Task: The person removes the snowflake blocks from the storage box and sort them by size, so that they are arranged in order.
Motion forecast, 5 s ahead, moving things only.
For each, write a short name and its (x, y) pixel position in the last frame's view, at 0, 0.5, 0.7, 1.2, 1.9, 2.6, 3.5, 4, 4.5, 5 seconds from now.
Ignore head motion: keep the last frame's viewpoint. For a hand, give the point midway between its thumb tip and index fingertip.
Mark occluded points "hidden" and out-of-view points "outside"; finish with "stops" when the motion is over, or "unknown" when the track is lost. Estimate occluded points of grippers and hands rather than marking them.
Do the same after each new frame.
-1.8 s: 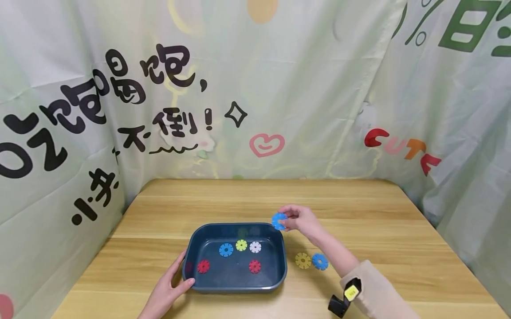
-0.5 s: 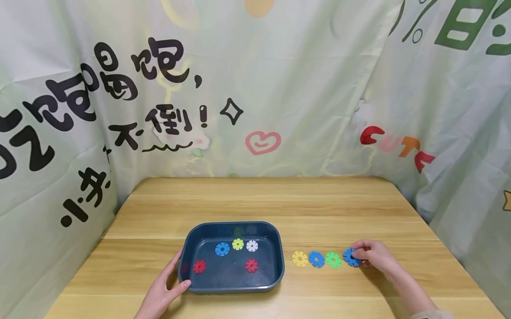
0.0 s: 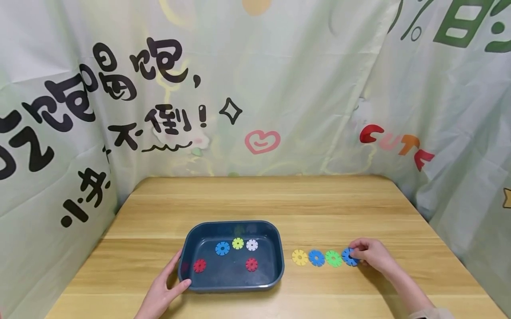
blue snowflake block: (223, 248) (223, 248) (223, 248) (223, 248) (223, 248) (222, 250) (222, 253) (224, 249) (235, 234) (263, 226)
right hand: (356, 253) (354, 239) (346, 230) (302, 213) (232, 232) (221, 247) (222, 255) (226, 250) (238, 233) (267, 224)

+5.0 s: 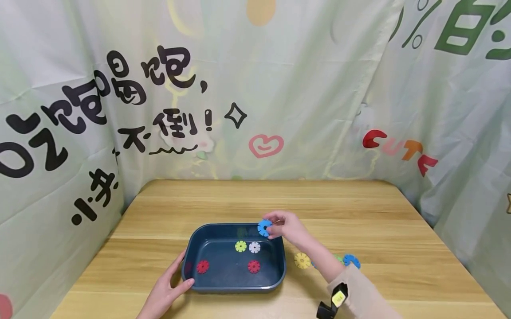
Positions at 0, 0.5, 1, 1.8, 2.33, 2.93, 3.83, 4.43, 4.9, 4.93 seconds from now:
blue snowflake block: (265, 228) (308, 228) (348, 239) (369, 261) stops
right hand: (269, 226) (313, 225) (353, 236) (376, 259) (376, 259) (377, 259) (353, 233) (303, 224) (263, 234) (261, 235)

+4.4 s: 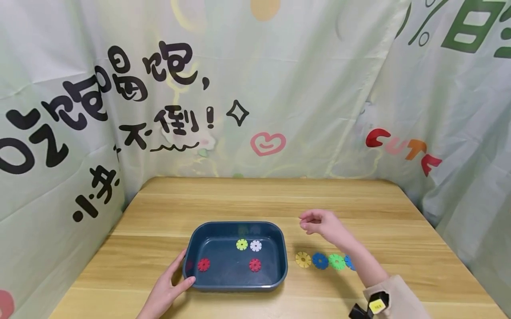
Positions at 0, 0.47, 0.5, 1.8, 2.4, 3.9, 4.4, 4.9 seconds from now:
small white snowflake block: (255, 245) (255, 245) (255, 245) (253, 250) (250, 254) (319, 225) (354, 233) (378, 247)
right hand: (305, 223) (264, 233) (262, 234) (255, 252) (253, 255) (324, 223) (359, 232) (383, 246)

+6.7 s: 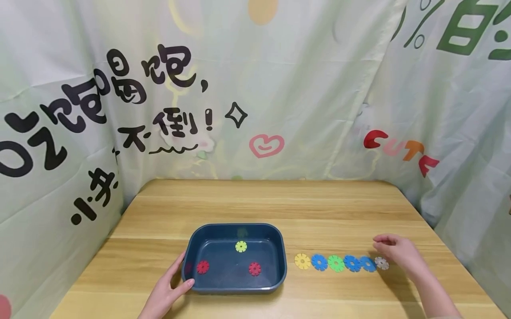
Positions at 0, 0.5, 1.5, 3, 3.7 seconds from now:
right hand: (379, 244) (324, 226) (253, 251) (257, 273) (258, 274)

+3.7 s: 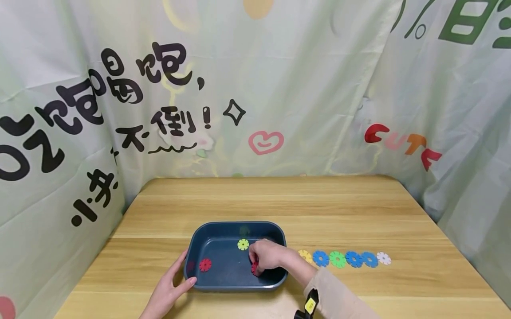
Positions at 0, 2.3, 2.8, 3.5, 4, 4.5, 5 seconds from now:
small red snowflake block: (256, 269) (393, 248) (399, 259) stops
right hand: (259, 272) (399, 248) (404, 257) (402, 254) (378, 237) (328, 226) (276, 232)

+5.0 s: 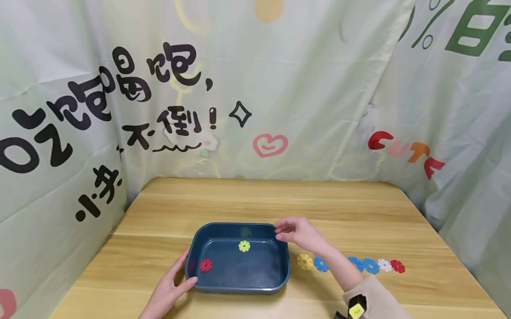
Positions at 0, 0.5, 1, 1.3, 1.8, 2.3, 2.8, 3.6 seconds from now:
small yellow-green snowflake block: (244, 246) (244, 246) (244, 247) (244, 252) (245, 255) (244, 256) (249, 246) (306, 233)
right hand: (279, 234) (249, 241) (243, 249) (244, 255) (246, 261) (246, 259) (252, 246) (310, 231)

